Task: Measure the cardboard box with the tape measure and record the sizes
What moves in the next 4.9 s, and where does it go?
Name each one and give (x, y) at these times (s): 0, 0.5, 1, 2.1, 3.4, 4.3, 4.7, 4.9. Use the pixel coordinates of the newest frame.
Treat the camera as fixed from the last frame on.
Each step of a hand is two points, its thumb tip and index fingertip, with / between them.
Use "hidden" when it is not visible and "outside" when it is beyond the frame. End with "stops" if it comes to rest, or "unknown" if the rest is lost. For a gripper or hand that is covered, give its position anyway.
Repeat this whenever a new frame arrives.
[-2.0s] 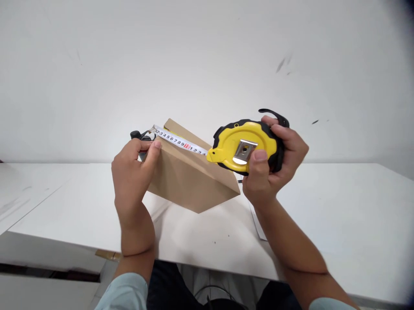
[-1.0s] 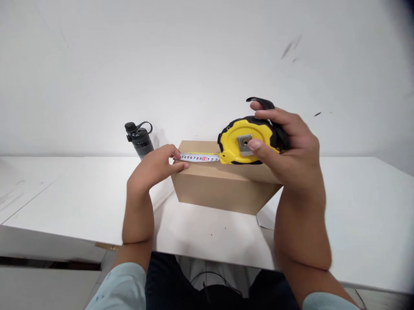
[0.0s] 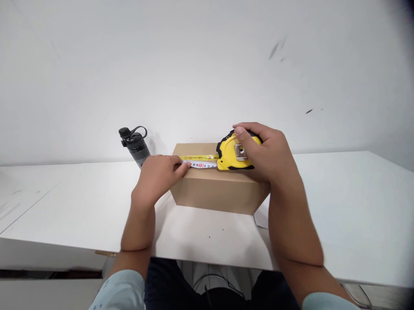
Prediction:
yellow and black tape measure: (237, 151) (259, 143) (275, 147) (279, 149) (303, 148) (295, 149) (285, 142) (291, 140)
left hand: (188, 162)/(179, 175) (190, 163)/(179, 166) (190, 163)/(180, 164) (190, 160)/(182, 163) (191, 158)/(183, 162) (191, 158)/(184, 163) (192, 161)/(187, 156) (189, 155)/(190, 142)
right hand: (237, 129)/(231, 131) (267, 127)/(259, 113) (294, 118)/(283, 125) (278, 120)/(279, 123) (328, 115)/(320, 119) (318, 114)/(309, 120) (321, 108)/(305, 116) (351, 108)/(319, 110)

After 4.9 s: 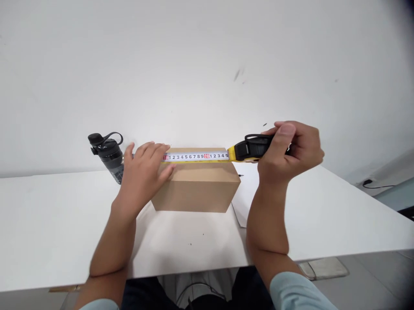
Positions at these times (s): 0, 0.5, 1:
yellow and black tape measure: (252, 148) (212, 169) (202, 177)
left hand: (169, 162)/(170, 150) (195, 175)/(189, 171) (182, 172)/(190, 161)
right hand: (287, 125)/(268, 125) (223, 161)/(213, 152) (212, 198)/(193, 185)

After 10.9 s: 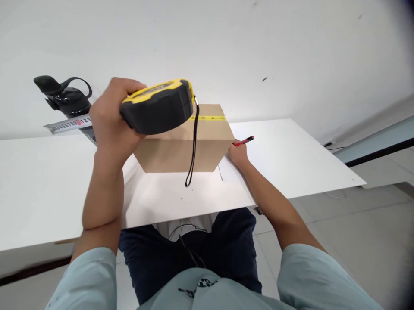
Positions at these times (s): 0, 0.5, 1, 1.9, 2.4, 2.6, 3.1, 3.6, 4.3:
yellow and black tape measure: (159, 106) (169, 115) (176, 119) (177, 124) (219, 107) (234, 104) (234, 108) (265, 107) (258, 119)
left hand: (155, 110)/(148, 91) (169, 126)/(155, 113) (178, 133)/(164, 118) (173, 134)/(168, 120) (151, 96)/(153, 106) (154, 104)/(155, 106) (150, 111)/(149, 113) (155, 114)/(149, 111) (151, 113)/(146, 123)
right hand: (225, 141)/(229, 147) (228, 139)/(228, 141) (238, 138)/(237, 133) (169, 136)/(183, 71) (217, 93)/(240, 55) (245, 78)/(249, 71) (253, 73)/(243, 81) (293, 75)/(277, 81) (274, 82)/(262, 103)

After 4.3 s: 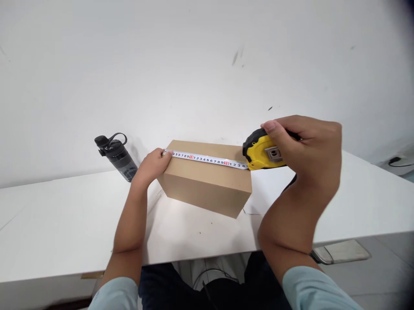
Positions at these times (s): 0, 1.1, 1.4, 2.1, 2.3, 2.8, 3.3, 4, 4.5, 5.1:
yellow and black tape measure: (267, 150) (284, 136) (286, 134) (278, 136) (271, 139) (255, 150) (255, 150) (263, 138) (252, 140) (248, 140)
brown cardboard box: (206, 177) (206, 177) (215, 181) (192, 166) (189, 172) stops
left hand: (172, 150)/(168, 158) (187, 177)/(186, 149) (186, 185)/(191, 157) (183, 165)/(172, 168) (179, 165)/(171, 179) (175, 156)/(164, 146) (175, 155)/(169, 148) (174, 154)/(169, 150) (176, 154)/(171, 155) (175, 154)/(171, 158)
right hand: (269, 123)/(265, 138) (317, 105)/(300, 112) (307, 109)/(305, 109) (300, 108)/(306, 101) (287, 113)/(291, 108) (252, 130)/(252, 130) (254, 129)/(255, 129) (286, 105)/(284, 116) (272, 108)/(269, 120) (257, 112)/(259, 121)

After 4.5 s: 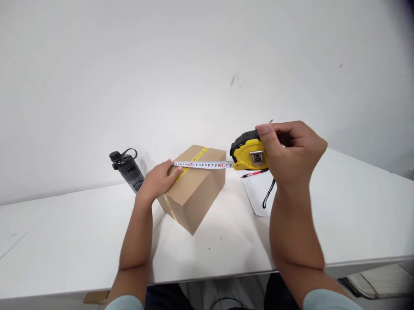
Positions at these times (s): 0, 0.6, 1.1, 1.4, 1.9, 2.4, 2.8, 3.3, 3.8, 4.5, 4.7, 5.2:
yellow and black tape measure: (250, 152) (247, 152) (244, 151) (241, 149) (239, 150) (237, 149) (224, 155) (225, 155) (226, 155) (245, 144) (258, 141) (300, 134)
left hand: (181, 166)/(177, 167) (180, 166)/(177, 170) (179, 165)/(175, 173) (179, 166)/(174, 175) (179, 165)/(173, 176) (178, 165)/(173, 176) (178, 166)/(173, 173) (178, 166)/(174, 172) (179, 165)/(173, 176) (201, 192)/(195, 177) (196, 189)/(194, 174) (185, 186)/(183, 175)
right hand: (260, 125)/(261, 134) (251, 128)/(255, 135) (253, 129)/(251, 135) (251, 124)/(249, 135) (250, 126)/(246, 136) (251, 126)/(246, 135) (230, 132)/(229, 141) (229, 134)/(230, 142) (232, 132)/(231, 137) (261, 125)/(264, 120) (294, 124)/(296, 112) (378, 107)/(363, 98)

